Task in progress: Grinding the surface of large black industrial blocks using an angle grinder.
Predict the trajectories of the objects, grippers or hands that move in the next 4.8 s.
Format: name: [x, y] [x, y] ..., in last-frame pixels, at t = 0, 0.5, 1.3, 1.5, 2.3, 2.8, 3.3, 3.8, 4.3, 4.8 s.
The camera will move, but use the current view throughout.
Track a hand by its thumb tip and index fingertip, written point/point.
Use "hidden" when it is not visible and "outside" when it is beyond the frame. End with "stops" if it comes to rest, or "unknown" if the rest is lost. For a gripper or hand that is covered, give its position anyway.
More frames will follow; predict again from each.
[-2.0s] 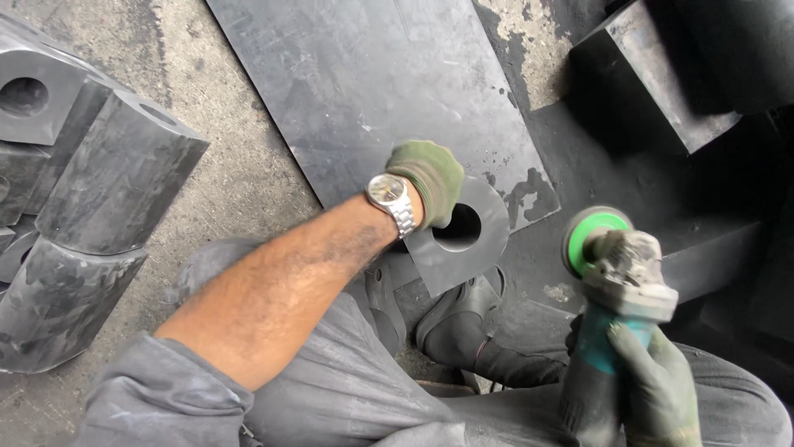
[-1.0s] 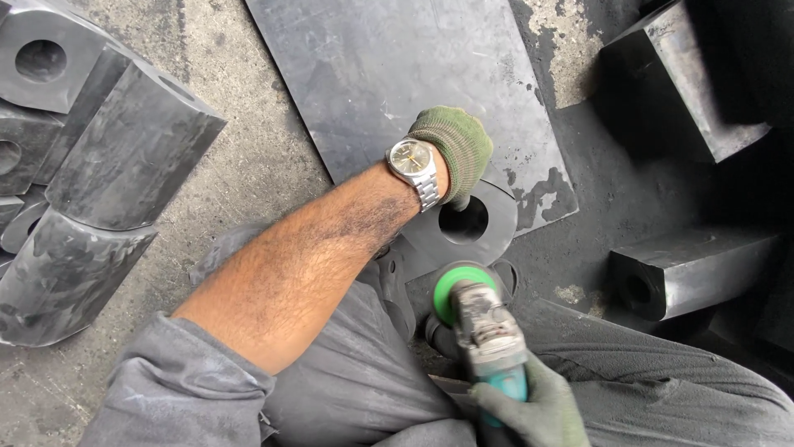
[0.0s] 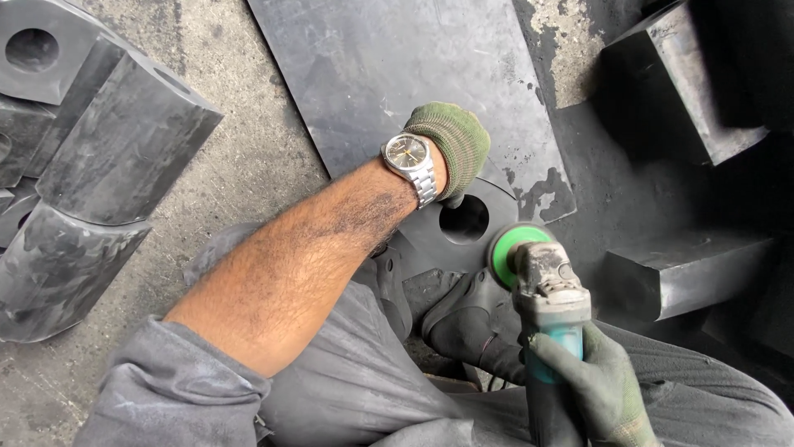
teal angle grinder with green disc: [552, 317] [530, 320] [549, 307] [488, 352] [539, 332] [508, 350] [643, 345] [573, 367] [552, 341] [539, 327]
black D-shaped block with bore hole: [462, 225] [459, 224] [460, 223] [459, 224] [460, 225] [460, 225] [457, 229] [462, 246] [459, 222] hidden
left hand: [449, 198]/[452, 164] [449, 196]/[450, 165] [451, 174]/[451, 164] [451, 171]/[450, 162] [448, 185]/[446, 164] [451, 183]/[449, 162] [451, 191]/[446, 176] [483, 237]/[509, 245] [454, 179]/[456, 169] unknown
right hand: [534, 348]/[537, 329] [512, 350]/[522, 326] [532, 328]/[538, 318] [480, 384]/[491, 339] [519, 364]/[527, 335] [503, 391]/[508, 345] [627, 376]/[616, 343] [547, 394]/[559, 382] [526, 365]/[538, 350] [511, 353]/[530, 337]

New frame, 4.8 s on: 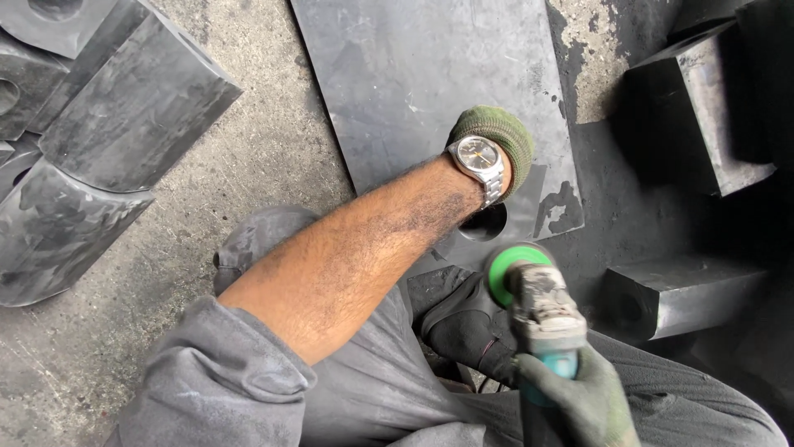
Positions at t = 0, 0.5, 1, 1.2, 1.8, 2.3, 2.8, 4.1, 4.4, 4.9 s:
teal angle grinder with green disc: [550, 335] [541, 325] [546, 336] [571, 341] [536, 340] [530, 360] [542, 345] [547, 318] [539, 331] [540, 322]
right hand: [522, 358]/[539, 344] [515, 350]/[529, 332] [520, 363]/[541, 342] [540, 363]/[558, 351] [511, 372]/[528, 339] [509, 390]/[527, 354] [518, 373]/[531, 349] [517, 346]/[531, 334] [517, 362]/[529, 339] [515, 351]/[528, 329]

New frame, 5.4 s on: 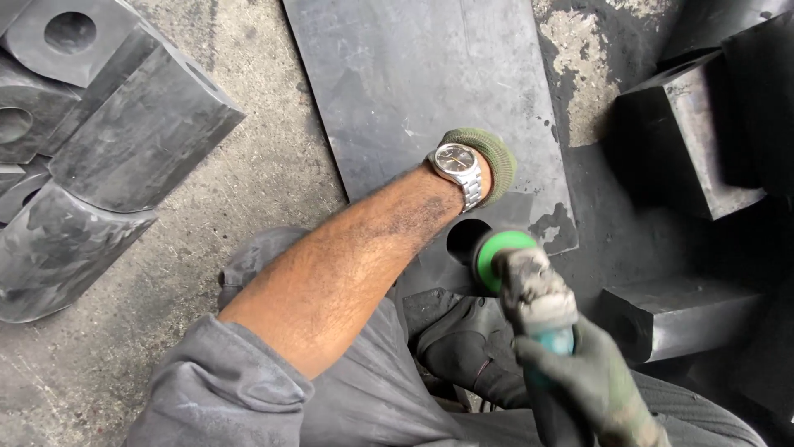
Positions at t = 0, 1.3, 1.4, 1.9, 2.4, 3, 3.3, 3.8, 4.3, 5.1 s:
teal angle grinder with green disc: [541, 318] [530, 361] [513, 369] [517, 360] [517, 360] [581, 366] [515, 358] [522, 358] [516, 346] [583, 354]
black D-shaped block with bore hole: [469, 240] [470, 237] [472, 238] [470, 237] [468, 233] [495, 217] stops
left hand: [481, 179]/[486, 173] [472, 174]/[476, 167] [472, 175]/[476, 168] [471, 177]/[474, 169] [466, 177]/[469, 167] [523, 286]/[473, 268] outside/[468, 418] outside/[475, 401] [517, 440]/[469, 397] outside/[496, 410]
right hand: [521, 347]/[529, 322] [509, 394]/[524, 363] [498, 399]/[511, 360] [501, 381]/[510, 355] [496, 389]/[510, 366] [577, 415]/[550, 370] [499, 404]/[501, 360] [513, 405]/[509, 361] [513, 399]/[509, 356] [575, 389]/[554, 359]

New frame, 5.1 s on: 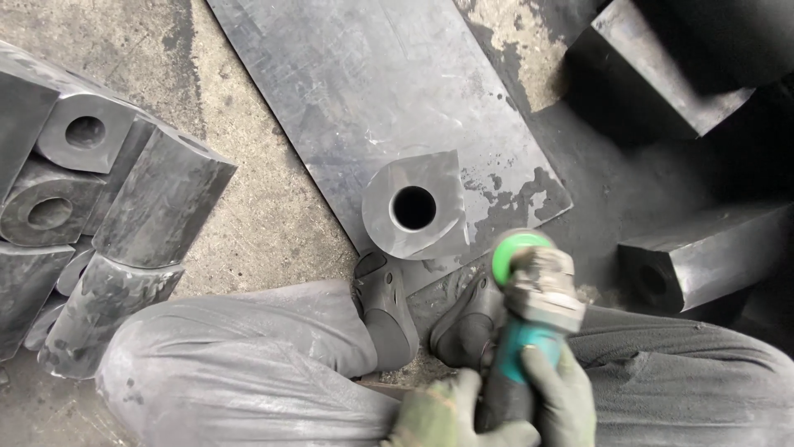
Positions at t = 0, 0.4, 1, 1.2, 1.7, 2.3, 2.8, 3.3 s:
teal angle grinder with green disc: [537, 318] [571, 315] [559, 333] [548, 337] [501, 339] [458, 297] [452, 293] [452, 274]
black D-shaped block with bore hole: [414, 206] [414, 206] [458, 221] [458, 219] [465, 225] stops
left hand: [520, 432]/[469, 388] [526, 401]/[482, 384] [431, 190]/[453, 163] [438, 195]/[453, 167] [468, 409]/[459, 417] [445, 369]/[455, 355] [434, 363]/[451, 345] [437, 346]/[453, 347]
right hand: [527, 351]/[516, 330] [547, 366]/[555, 332] [540, 400]/[558, 352] [526, 404]/[551, 351] [490, 405]/[510, 347] [466, 350]/[483, 307] [465, 347]/[485, 305] [467, 326]/[485, 285]

